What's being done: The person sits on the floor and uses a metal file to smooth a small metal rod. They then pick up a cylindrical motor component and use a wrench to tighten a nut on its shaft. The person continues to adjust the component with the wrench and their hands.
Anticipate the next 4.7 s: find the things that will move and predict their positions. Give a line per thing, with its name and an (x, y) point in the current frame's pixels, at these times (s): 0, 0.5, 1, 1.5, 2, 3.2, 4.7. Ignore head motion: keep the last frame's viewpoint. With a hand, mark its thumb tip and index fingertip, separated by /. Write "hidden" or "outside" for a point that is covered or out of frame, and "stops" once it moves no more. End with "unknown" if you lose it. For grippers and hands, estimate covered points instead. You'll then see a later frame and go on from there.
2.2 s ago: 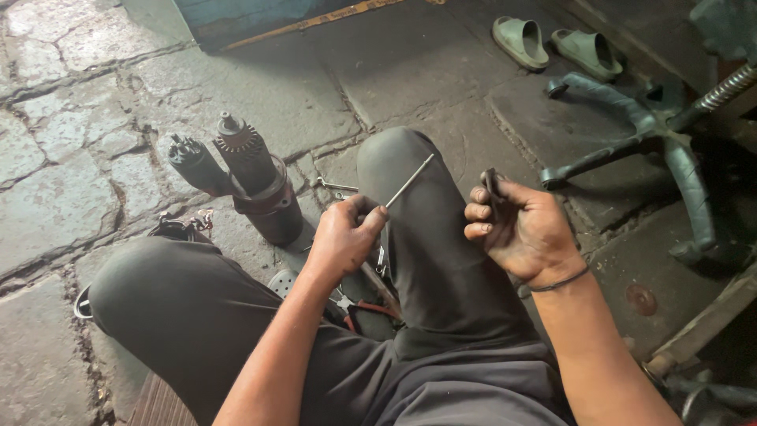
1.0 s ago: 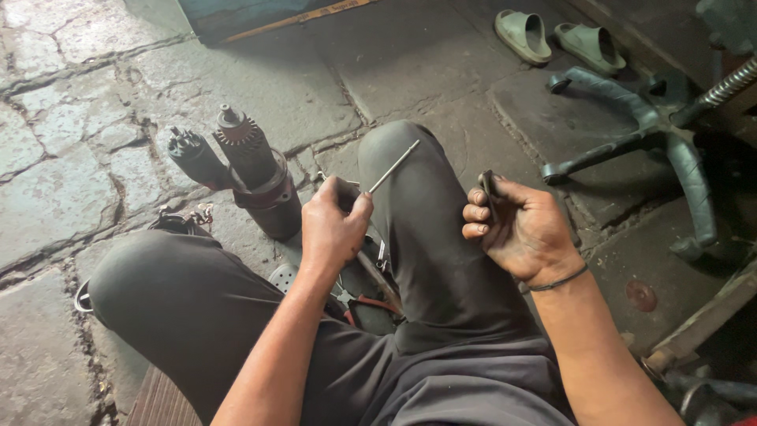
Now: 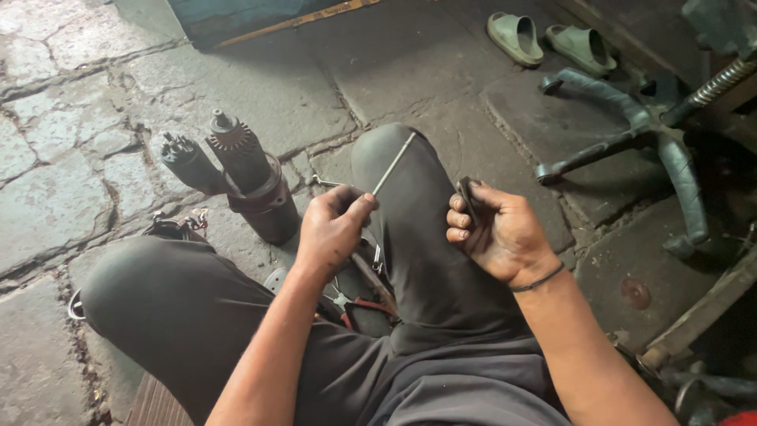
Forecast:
long thin metal rod: (389, 170) (405, 187) (405, 187) (384, 179) (357, 174) (338, 176) (347, 181)
small dark piece of sandpaper: (468, 199) (468, 201) (490, 194) (454, 199) (384, 196) (378, 209) (378, 217)
left hand: (370, 199)/(372, 209) (380, 203)/(381, 216) (381, 202)/(381, 216) (388, 203)/(371, 223) (374, 197)/(381, 200) stops
right hand: (475, 186)/(469, 191) (473, 189)/(465, 192) (502, 170)/(464, 184) (469, 174)/(425, 188) (392, 201)/(390, 188) (393, 204)/(390, 203) (393, 196)/(381, 199)

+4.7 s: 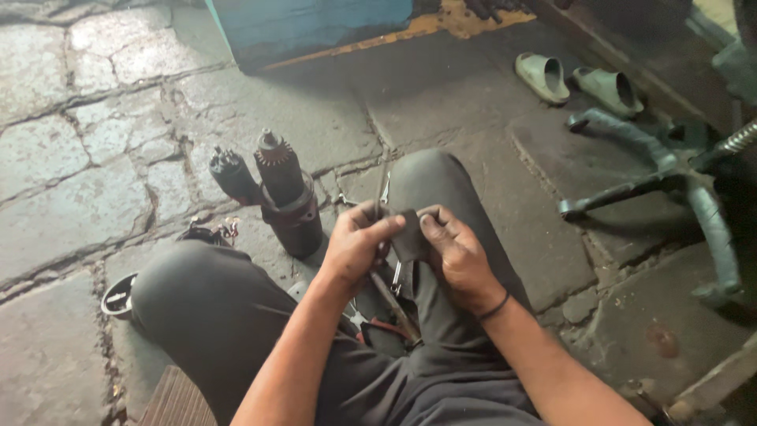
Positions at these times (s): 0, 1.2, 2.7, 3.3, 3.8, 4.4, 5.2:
long thin metal rod: (381, 199) (433, 217) (447, 186) (440, 185) stops
small dark piece of sandpaper: (408, 235) (408, 274) (403, 246) (363, 229) (364, 224) (373, 227) (372, 223)
left hand: (402, 220)/(398, 222) (422, 255)/(422, 259) (411, 240)/(414, 235) (364, 198)/(371, 206) (363, 196)/(370, 211) (372, 198)/(376, 210) (368, 193)/(376, 212)
right hand: (424, 216)/(412, 218) (454, 198)/(448, 190) (487, 173)/(478, 178) (480, 175)/(472, 178) (465, 184)/(459, 170) stops

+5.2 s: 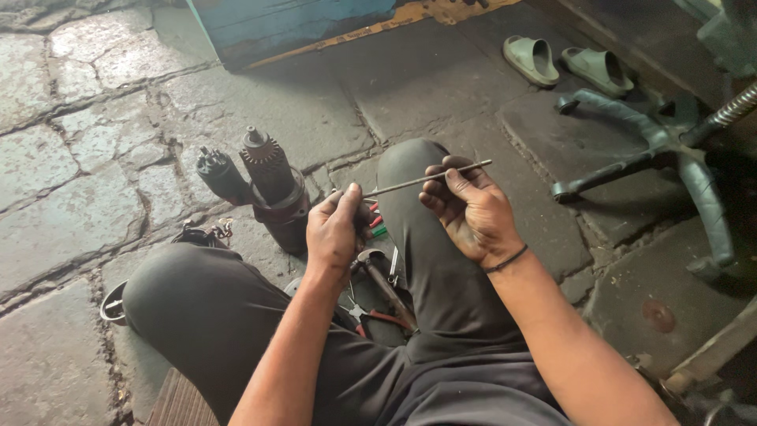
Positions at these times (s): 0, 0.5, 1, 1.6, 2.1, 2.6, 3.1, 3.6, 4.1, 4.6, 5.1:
long thin metal rod: (426, 179) (426, 180) (427, 180) (455, 116) (425, 102) (342, 85) (356, 98) (332, 98) (308, 106) (313, 108) (314, 109)
small dark piece of sandpaper: (361, 217) (362, 218) (363, 218) (362, 204) (338, 183) (335, 159) (353, 150) (339, 150) (317, 162) stops
left hand: (355, 186)/(365, 205) (354, 189)/(367, 211) (358, 189)/(367, 208) (353, 171)/(358, 196) (324, 152)/(347, 165) (342, 127)/(350, 137) (359, 137)/(365, 144) (336, 136)/(346, 140) (312, 145)/(330, 144) (312, 135)/(329, 136) (309, 135)/(327, 136)
right hand: (454, 169)/(448, 162) (455, 170)/(449, 163) (456, 170)/(448, 164) (442, 159)/(431, 152) (429, 29)/(422, 36) (347, 74)/(339, 82) (347, 55)/(347, 57) (320, 44)/(319, 53) (309, 59)/(296, 66) (319, 47)/(310, 63) (320, 60)/(308, 67)

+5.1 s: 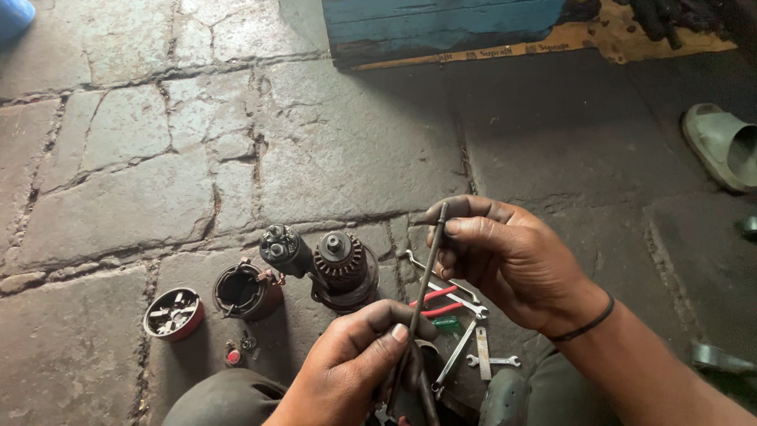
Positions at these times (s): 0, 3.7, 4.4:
left hand: (404, 331)/(428, 327) (355, 229)/(358, 217) (320, 248)/(327, 228)
right hand: (457, 223)/(434, 217) (460, 236)/(394, 281) (426, 358)/(444, 351)

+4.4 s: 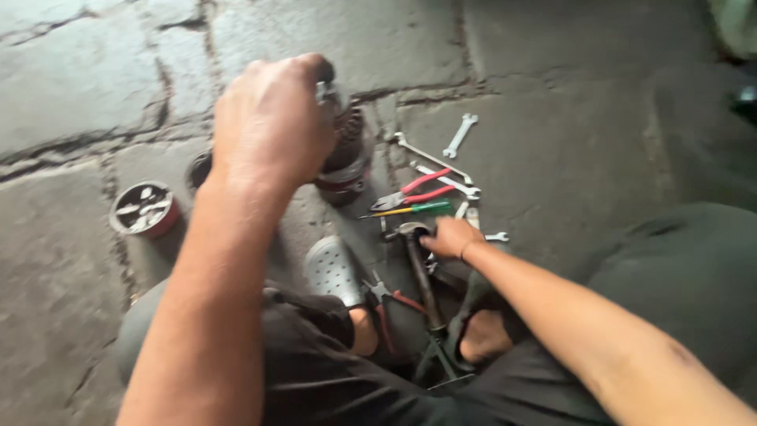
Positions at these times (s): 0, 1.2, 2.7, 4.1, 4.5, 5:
left hand: (315, 103)/(320, 78) (73, 79)/(78, 95) (218, 223)/(212, 224) (107, 187)/(105, 185) (319, 56)/(321, 50) (289, 54)/(296, 53)
right hand: (422, 240)/(438, 233) (415, 247)/(426, 239) (412, 250)/(419, 229) (357, 253)/(339, 223) (344, 91)/(341, 33) (342, 85)/(338, 58)

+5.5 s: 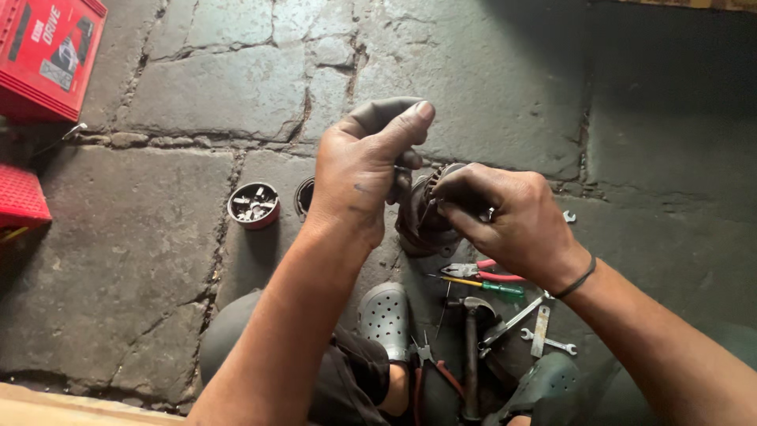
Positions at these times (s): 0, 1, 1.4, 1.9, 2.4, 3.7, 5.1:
left hand: (425, 110)/(423, 110) (426, 112)/(422, 111) (426, 113)/(422, 111) (426, 114)/(422, 113) (427, 115)/(423, 114) (435, 122)/(430, 119) (436, 125)/(430, 123)
right hand: (446, 209)/(440, 188) (435, 213)/(429, 193) (426, 212)/(439, 192) (426, 212)/(444, 194) (427, 214)/(443, 188) (428, 215)/(443, 186) (422, 219)/(451, 198)

